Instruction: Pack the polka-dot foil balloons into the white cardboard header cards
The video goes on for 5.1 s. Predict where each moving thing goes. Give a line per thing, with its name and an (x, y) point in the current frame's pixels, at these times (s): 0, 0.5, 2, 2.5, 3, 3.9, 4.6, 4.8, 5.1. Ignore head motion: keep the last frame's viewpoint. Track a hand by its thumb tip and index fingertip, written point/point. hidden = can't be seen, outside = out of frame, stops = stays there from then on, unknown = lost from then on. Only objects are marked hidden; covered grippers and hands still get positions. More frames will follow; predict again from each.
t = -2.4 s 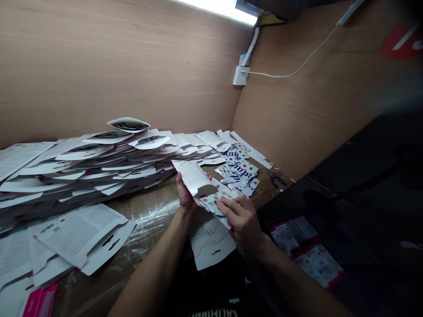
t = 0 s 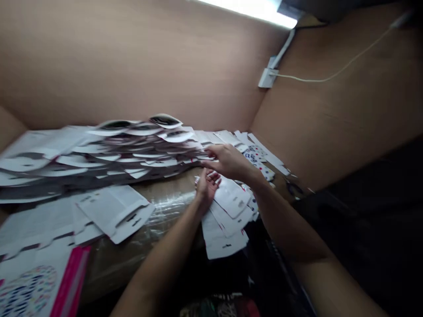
white cardboard header card: (231, 195) (232, 195) (215, 179) (215, 182) (213, 180) (186, 120) (146, 122) stops
polka-dot foil balloon: hidden (258, 172) (258, 172) (268, 164) (233, 200) hidden hidden hidden hidden
white cardboard header card: hidden hidden hidden hidden hidden hidden (230, 186) (230, 186) (223, 177)
left hand: (207, 169)/(213, 172) (208, 170)/(215, 172) (207, 166)/(226, 169) (204, 165)/(222, 169) (203, 166)/(224, 170) (202, 169)/(216, 167) (203, 169)/(213, 170) (208, 168)/(213, 168) (222, 172)/(224, 167)

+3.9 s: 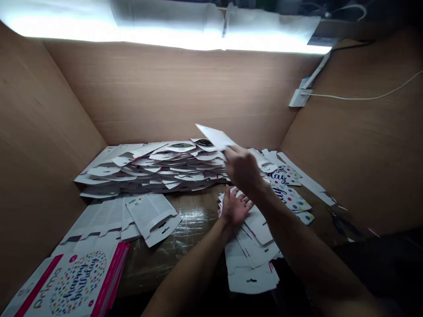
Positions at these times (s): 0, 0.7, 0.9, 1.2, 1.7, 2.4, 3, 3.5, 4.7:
white cardboard header card: (217, 139) (184, 140) (184, 140) (184, 140) (184, 140) (184, 140) (184, 140) hidden hidden
white cardboard header card: hidden (257, 206) (257, 206) (250, 195) (239, 198) (239, 195) (241, 195) (208, 138) (198, 137)
polka-dot foil balloon: hidden (288, 195) (288, 195) (288, 195) (285, 195) (262, 226) (257, 218) hidden hidden
left hand: (228, 185)/(243, 185) (229, 185)/(239, 187) (235, 185)/(239, 185) (249, 191)/(251, 186) (232, 184)/(251, 191) (231, 185)/(252, 189) (233, 186)/(255, 192) (227, 185)/(244, 184) (240, 195)/(231, 182)
right hand: (224, 159)/(221, 161) (278, 217)/(271, 208) (282, 210)/(278, 213) (281, 209)/(276, 213) (286, 192)/(295, 193) (276, 244)/(267, 229) (246, 235)/(249, 214) (212, 155)/(212, 154) (267, 222)/(267, 215)

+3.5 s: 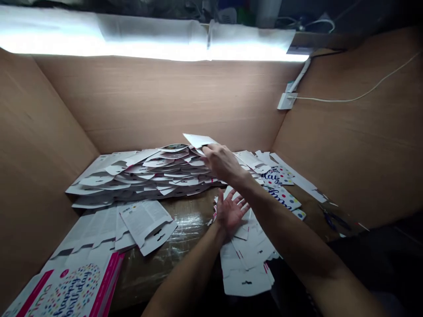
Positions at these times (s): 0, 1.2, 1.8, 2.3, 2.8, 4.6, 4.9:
white cardboard header card: (202, 143) (192, 142) (192, 142) (192, 142) (192, 142) hidden hidden
white cardboard header card: hidden (250, 204) (255, 205) (249, 200) (242, 198) (192, 142) (192, 142)
left hand: (222, 188)/(238, 186) (235, 197)/(226, 184) (241, 199)/(238, 193) (236, 191)/(257, 196) (231, 187)/(246, 186) (221, 189)/(234, 190) (222, 189)/(234, 190)
right hand: (205, 159)/(205, 158) (263, 223)/(263, 216) (270, 209)/(272, 205) (260, 216)/(257, 218) (287, 190)/(295, 191) (219, 156)/(219, 151) (270, 222)/(273, 221)

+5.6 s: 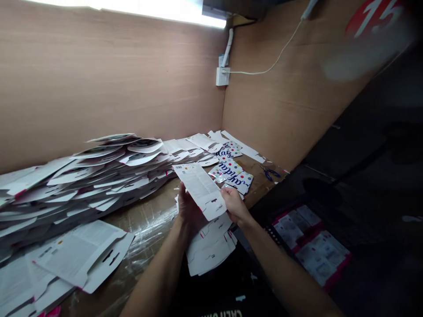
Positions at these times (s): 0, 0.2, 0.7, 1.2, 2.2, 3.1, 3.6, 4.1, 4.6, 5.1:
white cardboard header card: (200, 189) (196, 191) (197, 191) (195, 190) (193, 186) (193, 187) (190, 152) (93, 148) (113, 144) (113, 144)
polka-dot foil balloon: (230, 172) (230, 172) (230, 172) (228, 162) (206, 221) (206, 204) hidden hidden hidden hidden
left hand: (185, 182)/(206, 178) (178, 180)/(203, 175) (181, 179)/(202, 176) (175, 178)/(198, 175) (177, 179)/(201, 176) (178, 181)/(201, 177) (180, 180)/(197, 175) (176, 181)/(190, 177) (172, 182)/(186, 179) (176, 182)/(187, 179)
right hand: (218, 188)/(218, 195) (215, 200)/(214, 185) (218, 191)/(216, 198) (233, 151)/(236, 152) (215, 226)/(202, 214) (207, 213)/(199, 206) (201, 167)/(196, 167) (102, 154)/(106, 147) (226, 218)/(218, 204) (225, 212)/(219, 197)

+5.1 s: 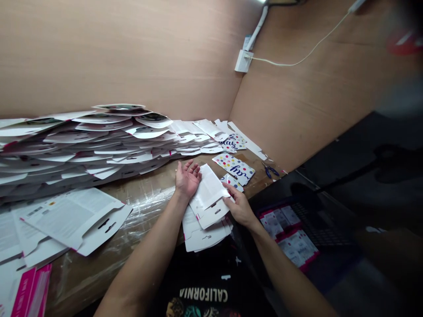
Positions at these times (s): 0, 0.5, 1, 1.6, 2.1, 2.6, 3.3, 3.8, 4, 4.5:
white cardboard header card: (209, 195) (207, 172) (193, 173) (194, 175) (199, 172) (195, 133) (68, 111) (68, 111) (68, 111) hidden
polka-dot foil balloon: (232, 183) (230, 185) (229, 186) (229, 186) (211, 184) hidden hidden hidden hidden hidden
white cardboard header card: hidden hidden hidden hidden hidden hidden (208, 195) (205, 194) (200, 191) (201, 171)
left hand: (180, 162)/(191, 161) (198, 161)/(207, 159) (184, 158)/(200, 156) (181, 160)/(202, 160) (186, 161)/(205, 161) (182, 162)/(201, 159) (175, 163)/(189, 163) (179, 161)/(192, 161) (181, 158)/(191, 158) (188, 161)/(207, 159)
right hand: (226, 198)/(221, 184) (232, 178)/(225, 176) (231, 191)/(238, 186) (235, 193)/(232, 187) (221, 190)/(212, 181) (200, 156)/(197, 159) (224, 205)/(218, 190) (218, 195)/(212, 182) (219, 186)/(216, 185) (225, 179)/(219, 185)

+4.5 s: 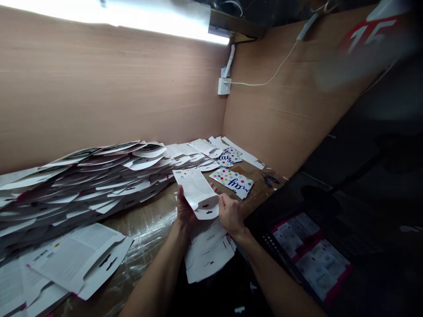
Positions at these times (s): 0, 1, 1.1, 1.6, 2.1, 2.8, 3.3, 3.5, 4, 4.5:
white cardboard header card: (197, 192) (198, 193) (197, 194) (196, 192) (196, 191) (189, 185) (195, 183) (200, 184) stops
left hand: (182, 185)/(202, 179) (190, 187)/(207, 183) (189, 187)/(207, 183) (187, 188)/(205, 180) (191, 190)/(206, 179) (190, 192)/(205, 178) (207, 201)/(207, 178) (211, 204)/(211, 180) (208, 202)/(214, 183) (205, 192)/(214, 187)
right hand: (221, 196)/(217, 203) (227, 198)/(222, 200) (228, 200)/(222, 201) (229, 200)/(221, 195) (229, 204)/(219, 201) (220, 198)/(217, 196) (218, 196)/(215, 194) (219, 196)/(218, 195) (222, 195)/(221, 196) (222, 199)/(217, 202)

